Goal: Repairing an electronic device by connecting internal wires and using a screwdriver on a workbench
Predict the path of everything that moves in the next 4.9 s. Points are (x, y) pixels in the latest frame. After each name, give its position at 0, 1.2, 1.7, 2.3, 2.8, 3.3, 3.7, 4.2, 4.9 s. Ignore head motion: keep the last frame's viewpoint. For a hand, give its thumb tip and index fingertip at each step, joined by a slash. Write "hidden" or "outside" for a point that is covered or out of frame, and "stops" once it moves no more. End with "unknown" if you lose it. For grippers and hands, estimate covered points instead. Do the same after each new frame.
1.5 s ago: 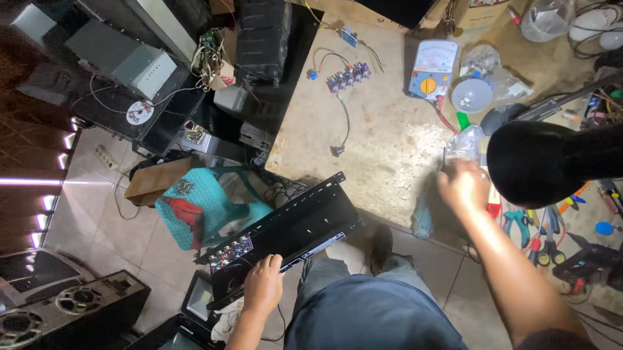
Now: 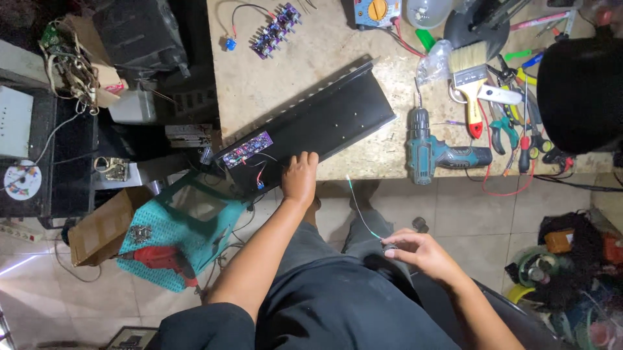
black metal amplifier chassis: (307, 126) (309, 138) (309, 138) (309, 138) (309, 138) (309, 138) (313, 138) (311, 140) (316, 142)
black wire with metal socket and green sleeves: (360, 214) hidden hidden (370, 185) (379, 176) (358, 185) (347, 173) (352, 160) (323, 147)
left hand: (310, 162)/(311, 163) (275, 231)/(285, 217) (326, 211)/(336, 204) (384, 215)/(385, 213) (369, 203)/(370, 203) (324, 172)/(329, 153) (339, 166)/(336, 144) (338, 159)/(336, 144) (292, 131)/(299, 129)

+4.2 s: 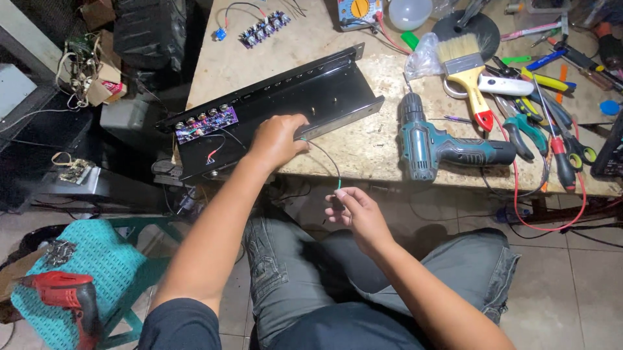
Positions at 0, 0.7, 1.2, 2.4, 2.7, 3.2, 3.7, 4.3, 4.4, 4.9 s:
black wire with metal socket and green sleeves: (328, 157) (291, 130) (287, 132) (271, 123) (284, 127) (267, 121) stops
left hand: (307, 148)/(306, 127) (253, 100)/(260, 95) (275, 131)/(287, 127) (298, 158)/(306, 126) (267, 154)/(273, 128) (209, 129)/(217, 115) (289, 155)/(290, 130) (294, 153)/(296, 126) (299, 154)/(294, 120) (366, 159)/(367, 146)
right hand: (339, 193)/(336, 193) (305, 176)/(316, 160) (302, 160)/(307, 148) (305, 154)/(314, 142) (306, 154)/(302, 152) (301, 141)/(303, 142) (307, 144)/(306, 140) (352, 158)/(351, 150) (397, 167)/(399, 138) (439, 171)/(436, 130)

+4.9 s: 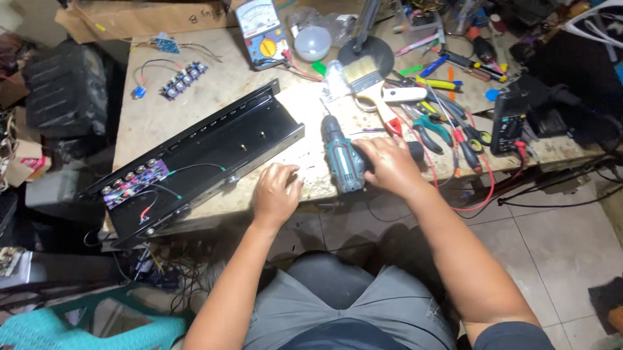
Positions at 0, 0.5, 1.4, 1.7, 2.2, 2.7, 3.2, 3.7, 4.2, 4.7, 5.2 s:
teal cordless drill: (352, 156) (351, 156) (430, 71) (426, 69) (429, 76) stops
long screwdriver with red and black handle: (457, 130) (457, 130) (457, 130) (457, 130) (457, 130) (457, 130) (457, 130) (457, 130) (454, 133) (455, 132) (469, 145)
left hand: (300, 182)/(297, 169) (297, 175)/(295, 165) (297, 174)/(296, 167) (297, 173)/(298, 169) (296, 172)/(298, 167) (294, 173)/(297, 165) (294, 173)/(298, 166) (297, 172)/(296, 163) (304, 154)/(301, 155) (297, 152)/(298, 155) (281, 167)/(283, 163)
right hand: (368, 178)/(356, 142) (367, 175)/(358, 143) (431, 94)/(439, 73) (425, 86)/(437, 71) (478, 73)/(477, 62) (470, 73)/(471, 67) (493, 64)/(500, 51) (370, 162)/(371, 154) (447, 144)/(456, 129) (451, 135)/(452, 135) (473, 159)/(482, 150)

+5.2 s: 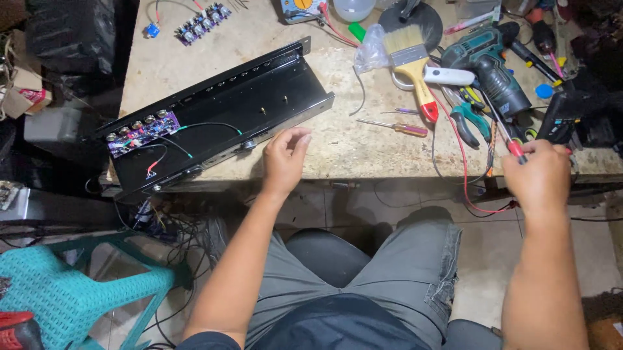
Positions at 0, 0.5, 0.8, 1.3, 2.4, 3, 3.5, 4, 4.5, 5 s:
black metal amplifier chassis: (216, 120) (216, 120) (216, 120) (216, 120) (222, 118) (219, 114) (213, 110) (214, 104) (213, 106) (210, 107)
long screwdriver with red and black handle: (511, 143) (402, 176) (400, 173) (398, 174) (327, 181) (293, 165) (281, 151) (272, 140) (268, 137) (265, 133)
left hand: (307, 138)/(310, 134) (308, 137)/(309, 131) (317, 138)/(317, 134) (338, 140)/(333, 139) (249, 155)/(252, 153) (242, 148)/(245, 133) (235, 134)/(237, 116) (233, 129)/(231, 111) (231, 132)/(232, 111) (227, 129)/(234, 109)
right hand: (512, 159)/(524, 151) (412, 188)/(399, 176) (402, 180)/(400, 174) (400, 181)/(400, 176) (303, 180)/(303, 174) (267, 162)/(270, 154) (256, 141)/(260, 134) (243, 129)/(247, 119) (238, 131)/(243, 125) (240, 126)/(244, 122)

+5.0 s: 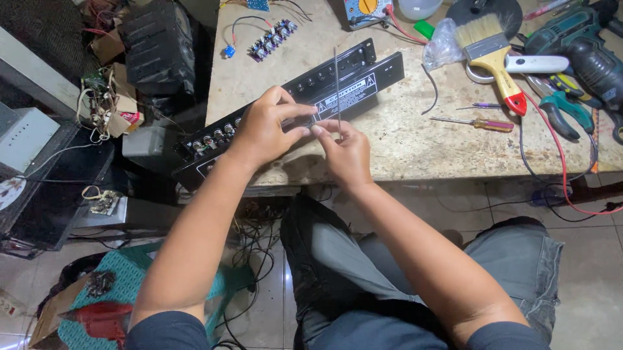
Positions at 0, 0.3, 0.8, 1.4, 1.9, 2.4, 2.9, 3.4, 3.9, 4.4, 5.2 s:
black metal amplifier chassis: (289, 113) (287, 113) (288, 118) (284, 125) (289, 130) (292, 139) (300, 134) (300, 129) (300, 133) (300, 131) (302, 138)
long screwdriver with red and black handle: (340, 134) (336, 134) (344, 140) (346, 153) (355, 158) (437, 168) (449, 174) (419, 163) (386, 175) (383, 172) (377, 187)
left hand: (305, 132)/(313, 112) (302, 131)/(312, 111) (307, 142)/(306, 92) (313, 154)/(313, 126) (316, 162)/(315, 137) (337, 150)/(333, 129) (339, 143)/(332, 113) (365, 132)/(367, 126) (332, 129)/(333, 126) (332, 130)/(334, 127) (328, 145)/(330, 142)
right hand: (317, 129)/(319, 125) (312, 126)/(314, 122) (321, 136)/(322, 131) (322, 145)/(323, 142) (321, 152)/(333, 150) (442, 178)/(437, 169) (457, 189)/(448, 175) (425, 177)/(416, 162) (394, 184)/(388, 177) (387, 181)/(382, 175) (392, 210)/(379, 187)

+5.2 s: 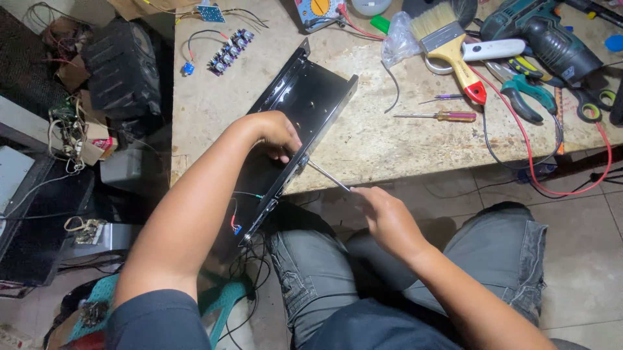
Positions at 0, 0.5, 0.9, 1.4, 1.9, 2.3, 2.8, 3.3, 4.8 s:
black metal amplifier chassis: (268, 151) (270, 150) (276, 151) (281, 146) (276, 151) (274, 150) (276, 153) (272, 152) (268, 148)
long screwdriver with red and black handle: (349, 191) (353, 191) (358, 188) (363, 192) (363, 192) (358, 194) (371, 200) (378, 200) (380, 196)
left hand: (296, 154)/(299, 149) (297, 153)/(297, 152) (302, 154)/(301, 154) (308, 150)/(303, 155) (309, 169)/(294, 157) (306, 165)/(293, 150) (309, 166)/(298, 146) (306, 170)/(299, 145) (304, 169)/(300, 150)
right hand: (366, 213)/(351, 190) (367, 215)/(354, 196) (367, 206)/(358, 189) (365, 206)/(366, 193) (369, 209)/(366, 194) (363, 215)/(360, 195) (371, 211)/(368, 187) (374, 212)/(375, 186) (385, 209)/(390, 195)

